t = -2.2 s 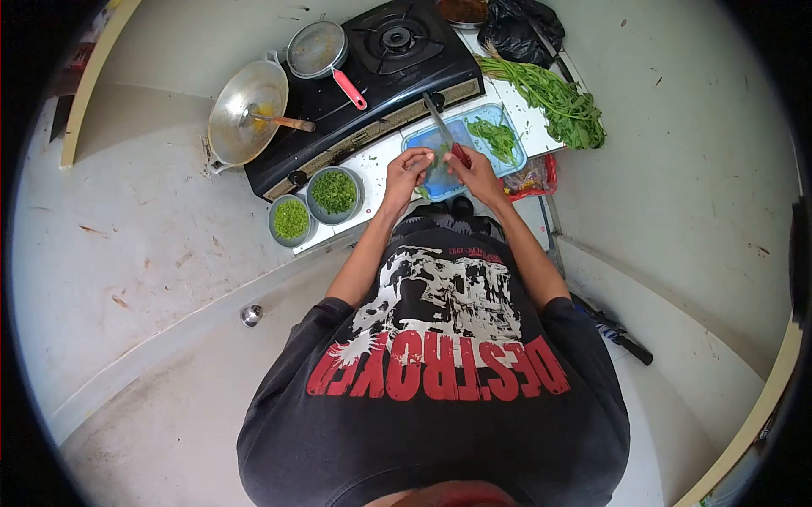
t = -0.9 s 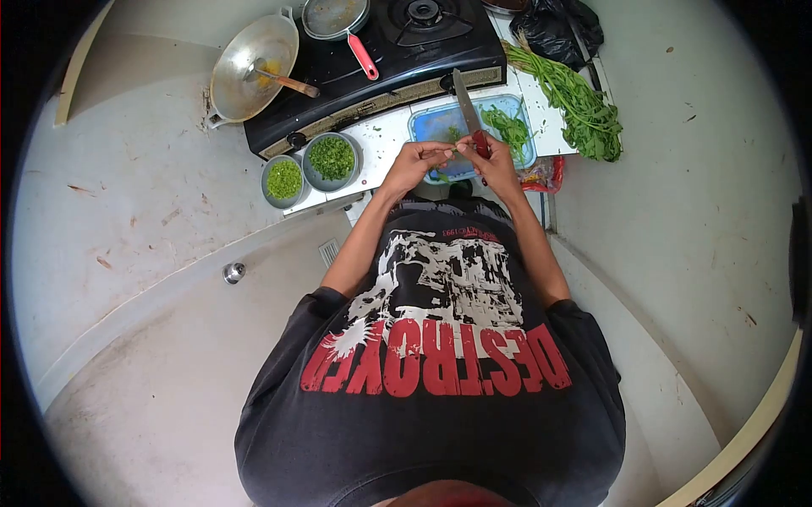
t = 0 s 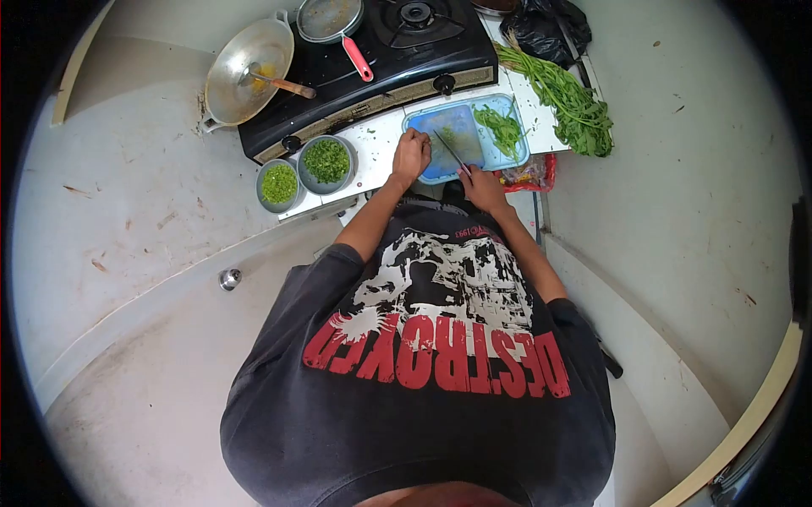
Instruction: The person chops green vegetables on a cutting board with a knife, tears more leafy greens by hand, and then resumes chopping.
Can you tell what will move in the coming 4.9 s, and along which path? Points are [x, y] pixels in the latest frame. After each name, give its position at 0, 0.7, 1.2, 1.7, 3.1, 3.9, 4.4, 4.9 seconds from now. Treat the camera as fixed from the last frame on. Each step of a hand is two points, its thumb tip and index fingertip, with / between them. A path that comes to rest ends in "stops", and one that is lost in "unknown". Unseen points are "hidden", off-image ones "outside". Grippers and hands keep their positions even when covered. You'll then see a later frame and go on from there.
right hand: [459, 171]/[471, 176] [449, 169]/[461, 171] [444, 165]/[455, 170] [457, 176]/[468, 183] [449, 178]/[461, 183] [450, 176]/[462, 181] [449, 172]/[460, 177] [455, 175]/[466, 179]

